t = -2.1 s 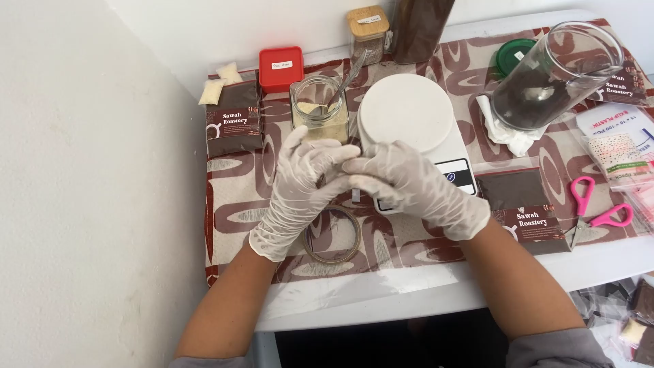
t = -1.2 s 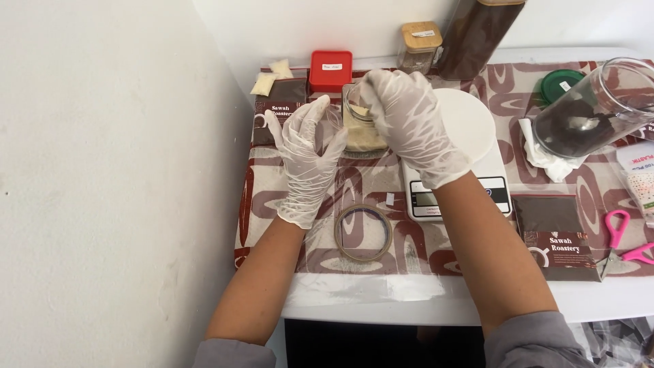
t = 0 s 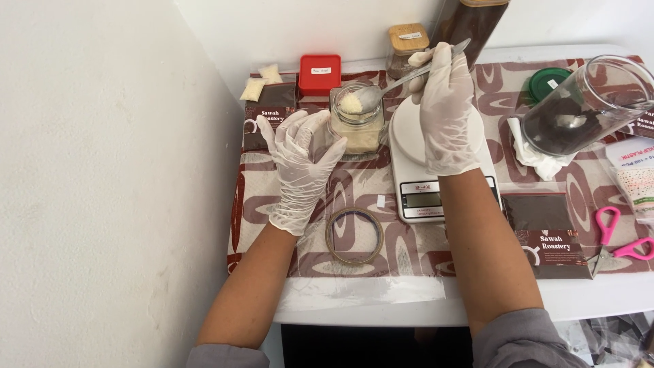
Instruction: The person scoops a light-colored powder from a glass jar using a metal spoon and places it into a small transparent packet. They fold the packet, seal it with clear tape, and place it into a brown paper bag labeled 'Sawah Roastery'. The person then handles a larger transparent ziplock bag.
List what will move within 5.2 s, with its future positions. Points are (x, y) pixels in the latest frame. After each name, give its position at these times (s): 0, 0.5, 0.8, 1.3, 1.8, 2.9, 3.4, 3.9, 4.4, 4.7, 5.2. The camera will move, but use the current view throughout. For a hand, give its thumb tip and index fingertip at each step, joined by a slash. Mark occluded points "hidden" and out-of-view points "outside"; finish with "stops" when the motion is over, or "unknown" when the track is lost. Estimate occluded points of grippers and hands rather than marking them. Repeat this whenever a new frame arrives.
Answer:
metal spoon: (405, 79) (411, 81) (413, 82) (392, 95) (407, 69) (412, 80) (397, 90) (399, 72) (396, 83) (409, 79) (412, 79)
small transparent zip packet: (329, 136) (333, 139) (332, 140) (339, 151) (320, 138) (327, 143) (336, 151) (325, 141) (325, 129) (334, 138) (335, 140)
left hand: (345, 138)/(328, 118) (352, 141)/(334, 123) (352, 143)/(334, 122) (366, 152)/(347, 130) (336, 131)/(322, 122) (347, 140)/(329, 123) (363, 148)/(345, 133) (342, 133)/(333, 128) (341, 136)/(324, 117) (351, 140)/(333, 122) (355, 142)/(336, 123)
right hand: (445, 48)/(423, 60) (454, 51)/(434, 63) (458, 47)/(437, 62) (410, 58)/(395, 67) (430, 43)/(417, 34) (446, 52)/(429, 61) (415, 55)/(397, 63) (420, 49)/(403, 42) (417, 54)/(398, 61) (445, 53)/(423, 60) (447, 54)/(431, 61)

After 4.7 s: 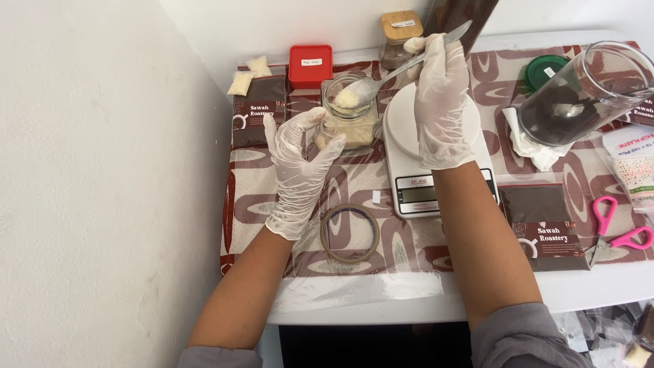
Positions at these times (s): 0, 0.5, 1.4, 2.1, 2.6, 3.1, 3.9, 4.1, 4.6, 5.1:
metal spoon: (402, 70) (405, 70) (375, 91) (368, 84) (401, 69) (407, 69) (388, 60) (352, 85) (398, 68) (403, 67)
small transparent zip packet: (325, 134) (326, 136) (331, 146) (315, 130) (323, 134) (326, 137) (310, 125) (314, 130) (323, 130) (328, 134)
left hand: (342, 136)/(323, 117) (347, 138)/(326, 118) (357, 145)/(334, 123) (332, 130)/(310, 114) (341, 135)/(319, 115) (346, 137)/(324, 116) (323, 127)/(301, 110) (327, 131)/(310, 118) (340, 134)/(318, 111) (342, 136)/(323, 116)
right hand: (438, 42)/(415, 49) (440, 42)/(424, 50) (383, 53)/(365, 65) (378, 59)/(359, 69) (437, 40)/(417, 49) (443, 38)/(418, 48) (403, 37)/(395, 54) (356, 76)/(369, 95) (431, 43)/(412, 49) (439, 41)/(420, 50)

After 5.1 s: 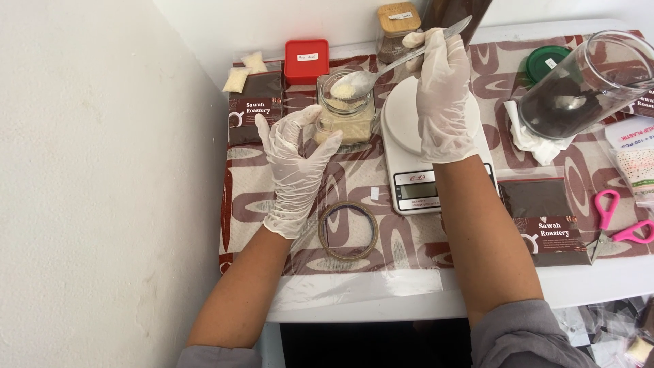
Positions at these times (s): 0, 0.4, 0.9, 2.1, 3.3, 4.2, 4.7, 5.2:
metal spoon: (401, 61) (405, 61) (366, 85) (399, 62) (374, 76) (397, 61) (401, 64) (352, 94)
small transparent zip packet: (325, 131) (325, 133) (328, 142) (312, 125) (330, 135) (323, 129) (329, 133) (332, 139)
left hand: (339, 133)/(319, 113) (344, 134)/(322, 114) (354, 139)/(328, 120) (331, 129)/(305, 106) (349, 137)/(325, 114) (338, 131)/(318, 112) (345, 133)/(322, 113) (348, 138)/(330, 118)
right hand: (437, 33)/(417, 43) (441, 32)/(421, 42) (374, 52)/(355, 63) (437, 31)/(406, 42) (396, 40)/(382, 47) (432, 33)/(406, 43) (438, 28)/(414, 40) (352, 75)/(367, 65)

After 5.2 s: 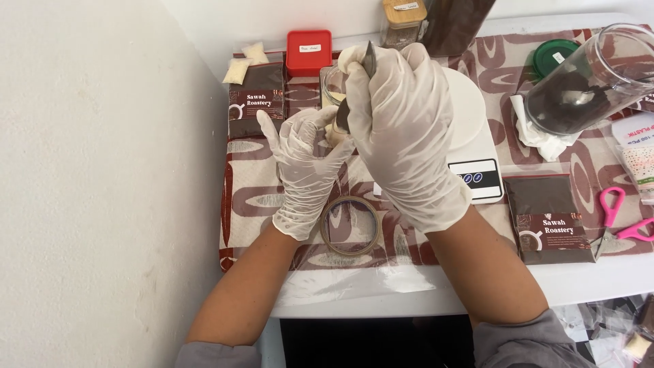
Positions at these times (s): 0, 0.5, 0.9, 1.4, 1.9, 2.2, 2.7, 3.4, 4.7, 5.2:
metal spoon: (358, 87) (357, 84) (397, 57) (406, 54) (404, 59) (372, 80) (380, 55) (403, 51) (413, 55) (403, 70)
small transparent zip packet: (335, 134) (328, 123) (329, 123) (330, 124) (335, 126) (338, 135) (337, 126) (327, 131) (336, 126) (341, 134)
left hand: (351, 133)/(333, 113) (342, 125)/(323, 103) (343, 127)/(324, 106) (345, 128)/(325, 107) (350, 130)/(329, 108) (356, 134)/(337, 116) (350, 131)/(335, 113) (343, 127)/(337, 123) (352, 131)/(334, 113) (360, 131)/(337, 109)
right hand: (358, 67)/(374, 57) (356, 62)/(344, 82) (430, 26)/(403, 37) (446, 20)/(416, 33) (441, 17)/(415, 34) (384, 44)/(369, 50) (392, 26)/(393, 33) (440, 21)/(409, 31) (454, 17)/(423, 30) (431, 26)/(404, 46)

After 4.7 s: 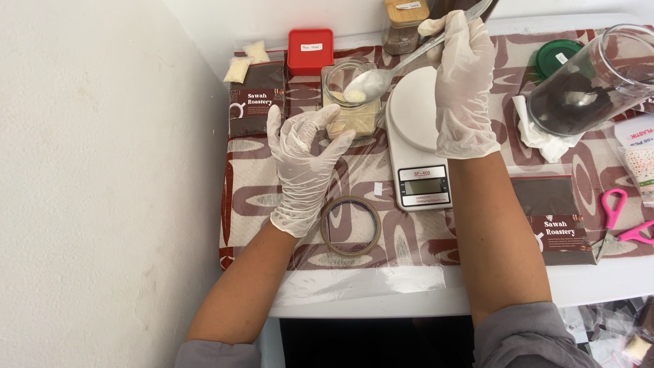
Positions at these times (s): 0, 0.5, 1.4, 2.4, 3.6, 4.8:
metal spoon: (415, 55) (404, 71) (375, 70) stops
small transparent zip packet: (337, 126) (342, 133) (344, 133) (376, 150) (375, 150) (357, 159)
left hand: (353, 131)/(335, 113) (361, 131)/(338, 109) (358, 130)/(340, 111) (385, 164)/(365, 116) (382, 173)/(375, 147) (376, 161)/(370, 123)
right hand: (456, 17)/(425, 30) (433, 26)/(406, 46) (386, 43)/(402, 15) (393, 140)/(385, 137) (393, 150)/(384, 138) (419, 132)/(413, 105)

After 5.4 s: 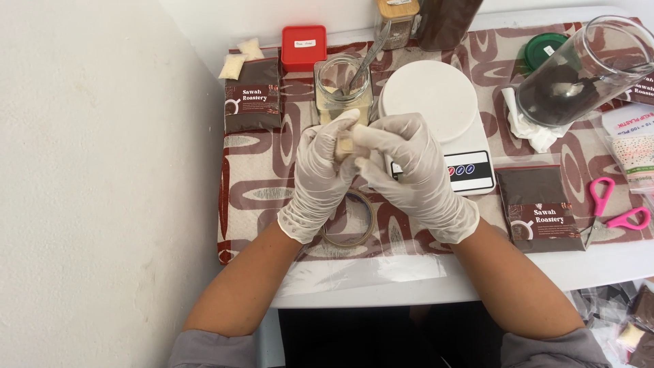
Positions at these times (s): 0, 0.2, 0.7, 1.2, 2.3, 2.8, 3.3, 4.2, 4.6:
small transparent zip packet: (348, 147) (348, 151) (368, 138) (368, 140) (367, 139) (368, 143) (370, 144) (368, 148) (372, 140)
left hand: (361, 146)/(352, 113) (362, 151)/(358, 117) (377, 149)/(369, 123) (368, 140)/(364, 130) (362, 136)/(358, 125) (362, 138)/(357, 128) (373, 143)/(362, 131) (365, 138)/(365, 132) (380, 156)/(368, 147)
right hand: (357, 161)/(352, 134) (364, 151)/(353, 140) (377, 133)/(379, 101) (378, 135)/(374, 126) (376, 131)/(374, 124) (370, 137)/(373, 123) (375, 136)/(373, 130) (376, 140)/(374, 134) (389, 137)/(379, 124)

